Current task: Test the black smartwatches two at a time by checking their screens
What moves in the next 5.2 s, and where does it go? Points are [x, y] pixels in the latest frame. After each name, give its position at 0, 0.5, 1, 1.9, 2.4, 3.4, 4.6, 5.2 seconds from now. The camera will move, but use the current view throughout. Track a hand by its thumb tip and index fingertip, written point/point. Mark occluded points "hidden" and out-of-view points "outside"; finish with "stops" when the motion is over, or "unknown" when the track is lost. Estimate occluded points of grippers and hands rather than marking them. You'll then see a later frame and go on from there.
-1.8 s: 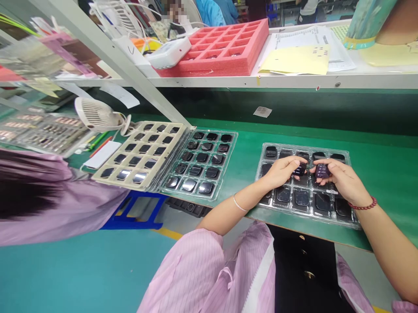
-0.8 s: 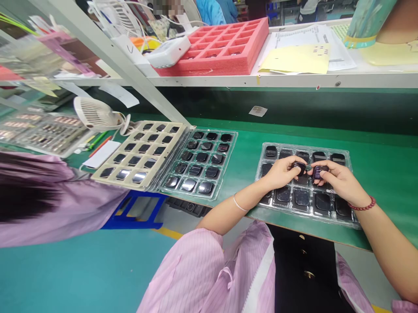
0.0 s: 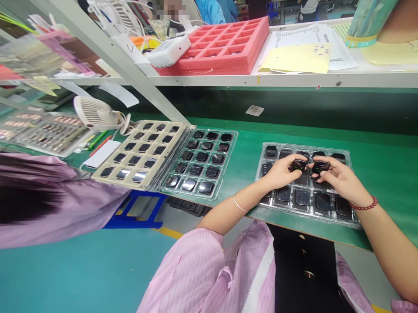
left hand: [299, 173]/[306, 162] [299, 172]/[306, 162] [299, 172]/[305, 159] [297, 172]/[305, 160] [299, 171]/[306, 161] [307, 166]/[306, 166] [299, 172]/[306, 161] [302, 170]/[308, 161]
right hand: [316, 172]/[312, 161] [315, 175]/[310, 163] [315, 176]/[309, 163] [315, 176]/[310, 163] [316, 174]/[310, 164] [319, 170]/[313, 169] [316, 176]/[312, 163] [316, 176]/[314, 169]

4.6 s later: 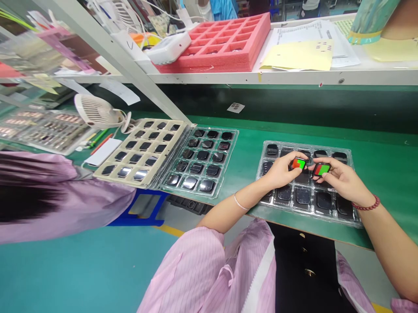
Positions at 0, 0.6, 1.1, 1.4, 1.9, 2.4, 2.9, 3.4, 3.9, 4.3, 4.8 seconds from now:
black smartwatch: [298, 163] [301, 164] [302, 167] [303, 165] [303, 165] [300, 163] [300, 162] [297, 152] [304, 162] [304, 164] [304, 166]
black smartwatch: [321, 170] [326, 171] [330, 174] [330, 172] [325, 170] [321, 170] [322, 165] [338, 156] [328, 165] [328, 169] [328, 170]
left hand: [300, 171]/[307, 160] [303, 169]/[309, 160] [306, 162]/[312, 164] [305, 167]/[313, 156] [305, 172]/[312, 156] [303, 170]/[309, 158] [302, 172]/[307, 153] [291, 144]/[308, 157] [307, 173]/[311, 155] stops
right hand: [318, 174]/[313, 161] [318, 174]/[316, 168] [321, 170]/[320, 172] [320, 172]/[319, 170] [317, 176]/[316, 164] [319, 174]/[312, 160] [318, 176]/[316, 154] [348, 148]/[322, 160] [319, 173]/[320, 158] [318, 173]/[318, 164] [318, 173]/[318, 165]

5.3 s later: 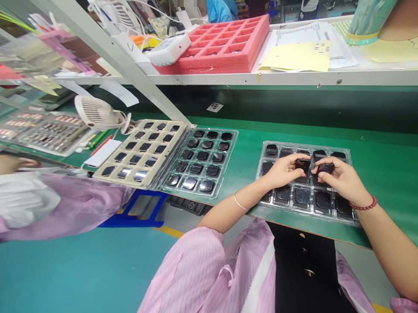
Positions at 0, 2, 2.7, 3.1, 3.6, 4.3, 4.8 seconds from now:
black smartwatch: [302, 165] [295, 165] [303, 171] [266, 266] [308, 167] [300, 162] [304, 160]
black smartwatch: [326, 170] outside [340, 183] [350, 179] [364, 174] [323, 167] [321, 162]
left hand: [305, 173]/[310, 160] [298, 181]/[303, 153] [308, 180]/[312, 165] [264, 232]/[294, 189] [306, 188]/[316, 160] [302, 172]/[307, 158] [306, 162]/[308, 149]

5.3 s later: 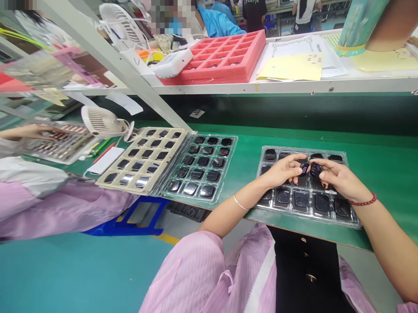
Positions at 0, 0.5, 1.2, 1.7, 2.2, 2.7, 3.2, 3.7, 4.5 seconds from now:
black smartwatch: [303, 168] [304, 168] [300, 165] [300, 177] stops
black smartwatch: [316, 170] [316, 171] [317, 168] [320, 179] [319, 181] [319, 181] [319, 181] [319, 181] hidden
black smartwatch: [265, 199] [265, 199] [265, 199] [265, 199] [265, 199] [264, 196] [291, 161] [297, 165] [295, 167]
black smartwatch: [342, 184] [342, 184] [342, 184] [342, 184] [342, 184] [331, 178] [316, 163] [314, 168] [320, 170]
left hand: [306, 171]/[307, 158] [306, 171]/[307, 159] [304, 172]/[306, 159] [303, 170]/[304, 169] [274, 188]/[273, 188] [266, 199]/[264, 193] [296, 161]/[299, 152] [300, 166]/[304, 156] [297, 164]/[302, 161]
right hand: [316, 174]/[310, 162] [316, 175]/[309, 163] [316, 172]/[311, 159] [320, 167]/[319, 168] [338, 180]/[341, 176] [322, 174]/[324, 171] [319, 162]/[313, 150] [319, 169]/[311, 160] [318, 167]/[313, 165]

